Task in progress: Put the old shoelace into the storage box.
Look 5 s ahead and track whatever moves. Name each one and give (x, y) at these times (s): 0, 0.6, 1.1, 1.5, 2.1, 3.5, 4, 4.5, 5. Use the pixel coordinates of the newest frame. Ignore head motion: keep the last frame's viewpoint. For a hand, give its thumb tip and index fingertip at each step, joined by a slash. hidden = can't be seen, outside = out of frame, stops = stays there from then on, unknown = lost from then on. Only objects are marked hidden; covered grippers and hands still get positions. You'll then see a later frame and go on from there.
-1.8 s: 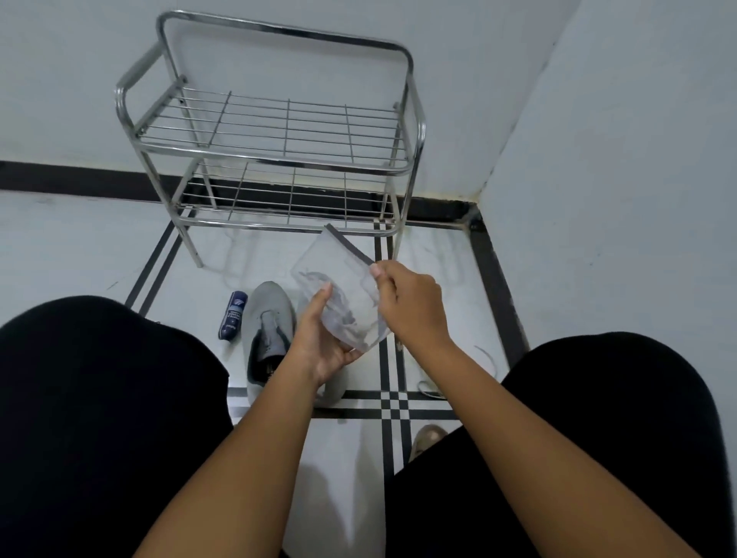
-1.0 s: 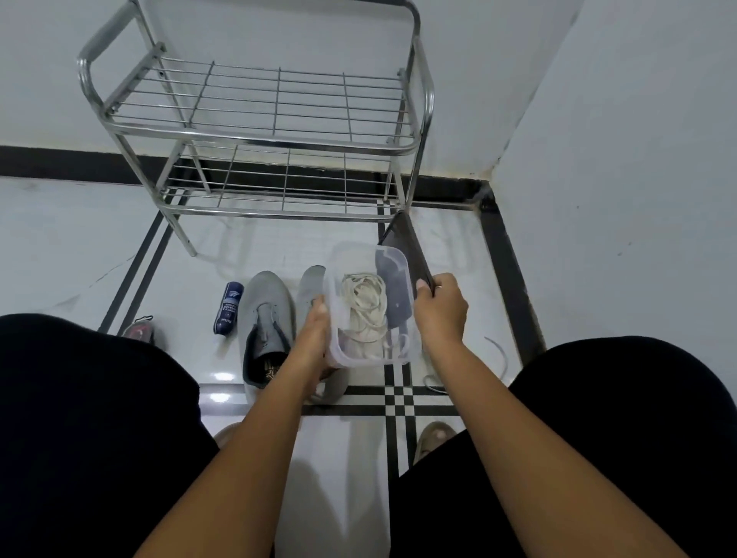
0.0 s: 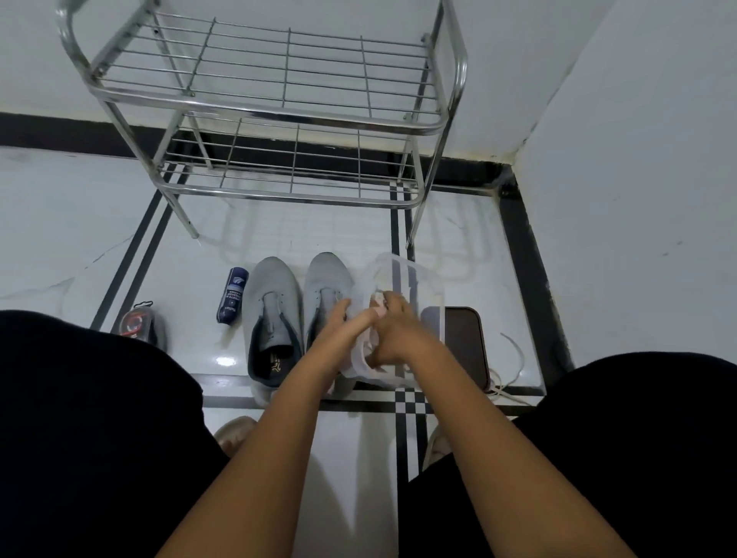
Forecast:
clear plastic storage box: (397, 316) (312, 282) (340, 282) (348, 281) (360, 291) (338, 286) (334, 294) (330, 300) (331, 272)
dark brown box lid: (461, 343) (461, 343) (452, 341) (434, 324) (397, 347) (397, 347) (397, 347) (404, 336) (375, 241)
old off-white shoelace: (502, 385) (502, 385) (502, 385) (502, 385) (446, 313) (325, 347) (336, 315) (342, 297) (338, 280)
new white shoelace: (377, 308) (446, 302) (384, 397) stops
left hand: (388, 310)/(355, 294) (308, 275)/(267, 277) (329, 276)/(301, 270) (333, 275)/(302, 269) (346, 287)/(316, 277) (317, 253)/(296, 266) unknown
right hand: (361, 355)/(366, 296) (438, 295)/(439, 284) (435, 358)/(481, 351) (439, 319)/(457, 327) (429, 341)/(462, 336) (431, 272)/(429, 277) (405, 379)/(408, 387) (433, 374)/(433, 372) (433, 280)/(424, 278)

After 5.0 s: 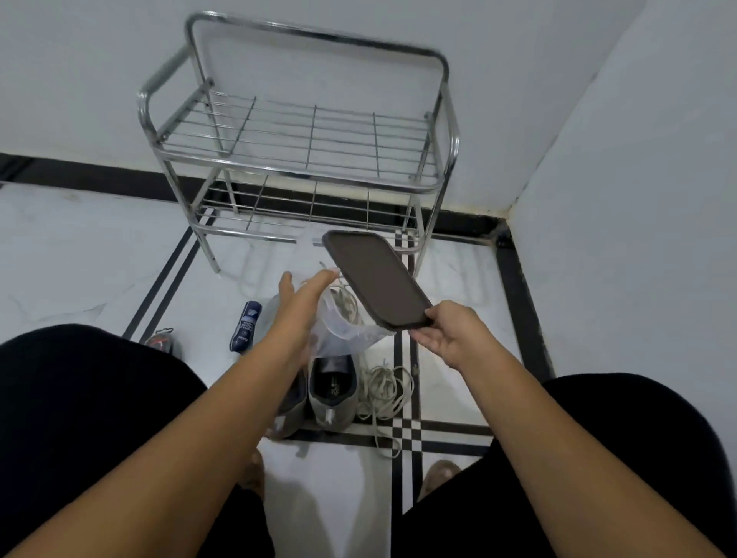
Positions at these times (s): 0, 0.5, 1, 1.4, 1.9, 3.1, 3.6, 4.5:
clear plastic storage box: (337, 305) (311, 296) (330, 295) (352, 296) hidden (350, 301) (370, 261) (390, 223)
dark brown box lid: (378, 280) (349, 254) (333, 237) (347, 224) (354, 310) (349, 252) (376, 220) (394, 180)
old off-white shoelace: (344, 301) hidden hidden hidden hidden hidden (369, 258) hidden
left hand: (336, 268)/(291, 271) (305, 232)/(272, 245) (309, 230)/(314, 254) (326, 262)/(329, 249) (310, 240)/(331, 252) (331, 257)/(329, 277) (342, 211)/(345, 231) (363, 196)/(367, 197)
right hand: (427, 315)/(419, 314) (395, 289)/(381, 274) (363, 257)/(346, 277) (390, 250)/(369, 255) (394, 230)/(350, 255) (373, 265)/(366, 280) (383, 239)/(390, 248) (418, 212)/(425, 207)

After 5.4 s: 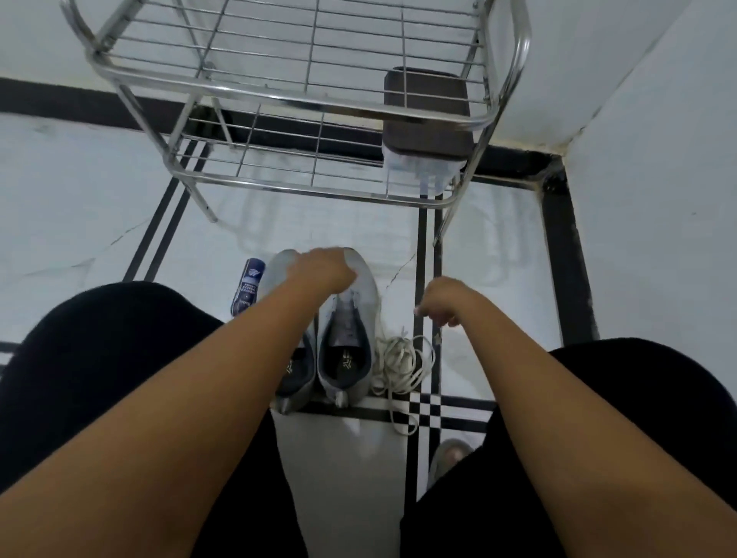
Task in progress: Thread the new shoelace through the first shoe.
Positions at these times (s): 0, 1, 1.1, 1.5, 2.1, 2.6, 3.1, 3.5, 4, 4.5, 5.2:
new white shoelace: (402, 366) (419, 383) (428, 399) (435, 460) (428, 423) (454, 399) (447, 386) (451, 403) stops
grey left-foot sneaker: (293, 351) (305, 358) (312, 368) (314, 411) (314, 411) (319, 387) (320, 407) (325, 425) (327, 426) (331, 428) (333, 430)
grey right-foot sneaker: (347, 326) (368, 367) (374, 382) (375, 413) (375, 413) (377, 402) (399, 411) (410, 402) stops
left hand: (354, 276)/(336, 272) (343, 429)/(329, 406) (349, 450)/(337, 426) (362, 359)/(382, 344) (349, 355)/(356, 363) (301, 377)/(310, 372) (304, 415)/(301, 414) (319, 387)/(300, 397) (304, 401)/(310, 411) stops
right hand: (418, 313)/(429, 314) (455, 370)/(439, 379) (455, 347)/(443, 369) (391, 381)/(395, 381) (414, 355)/(404, 325) (406, 367)/(406, 365) (430, 421)/(436, 414) (363, 331)/(355, 318) (328, 395)/(326, 400) (337, 390)/(334, 396) (333, 389)/(330, 397)

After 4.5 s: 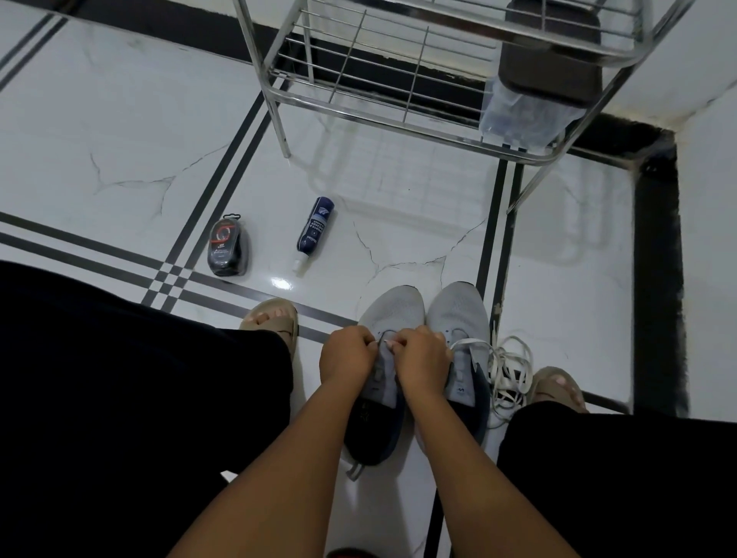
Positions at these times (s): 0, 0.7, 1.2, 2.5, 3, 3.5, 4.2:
left hand: (370, 339)/(373, 345) (368, 343)/(372, 350) (372, 343)/(378, 350) (372, 350)/(376, 354) (375, 330)/(378, 333) (252, 261)/(251, 267) (286, 272)/(270, 282)
right hand: (396, 337)/(391, 343) (392, 336)/(387, 342) (398, 344)/(391, 342) (394, 349)/(388, 350) (400, 380)/(410, 383) (410, 376)/(412, 384) (410, 374)/(410, 380)

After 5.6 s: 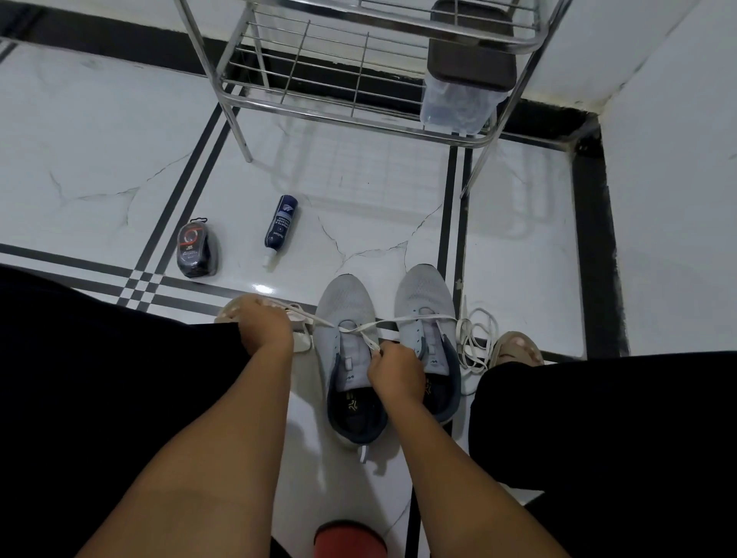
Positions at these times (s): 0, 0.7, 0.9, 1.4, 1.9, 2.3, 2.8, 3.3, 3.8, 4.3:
grey left-foot sneaker: (351, 359) (351, 361) (351, 361) (347, 364) (346, 366) (343, 364) (349, 369) (348, 370) (349, 370) (356, 376)
left hand: (262, 305)/(261, 304) (343, 346)/(318, 336) (342, 347)/(317, 338) (337, 345)/(321, 349) (341, 358)/(322, 350) (320, 360)/(325, 362) (320, 365)/(327, 364) (346, 359)/(326, 356) (336, 363)/(326, 357) (329, 366)/(328, 359)
right hand: (382, 349)/(383, 356) (365, 321)/(367, 321) (375, 304)/(367, 307) (482, 218)/(500, 215) (366, 329)/(358, 337) (366, 318)/(366, 322) (402, 308)/(395, 312) (369, 332)/(367, 338) (358, 316)/(359, 319) (427, 299)/(419, 300)

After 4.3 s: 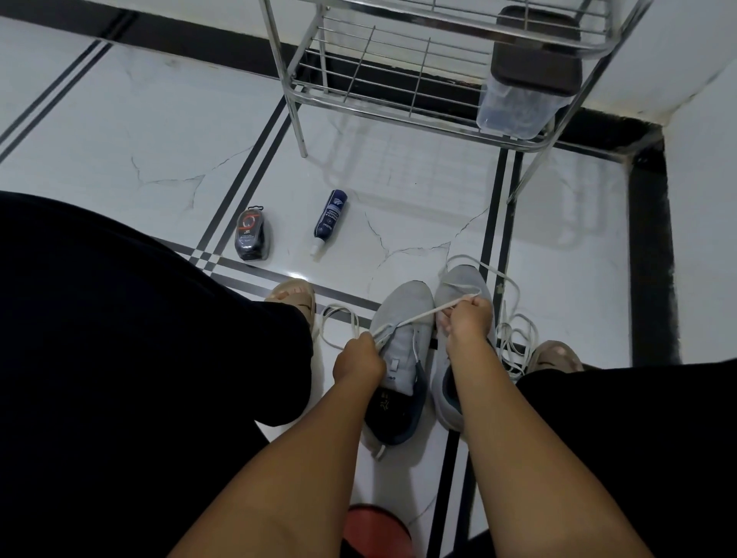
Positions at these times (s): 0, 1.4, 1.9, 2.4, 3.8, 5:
new white shoelace: (515, 339) (516, 341) (516, 342) (516, 343) (440, 240) (394, 280)
grey left-foot sneaker: (398, 362) (396, 364) (397, 364) (395, 365) (397, 382) (397, 382)
left hand: (369, 354)/(367, 347) (293, 298)/(282, 300) (374, 327)/(372, 328) (322, 322)/(308, 315) (441, 247)/(447, 254) (398, 259)/(407, 270)
right hand: (469, 298)/(460, 299) (426, 355)/(425, 360) (427, 355)/(424, 358) (420, 355)/(418, 363) (454, 205)/(447, 195) (398, 264)/(417, 265)

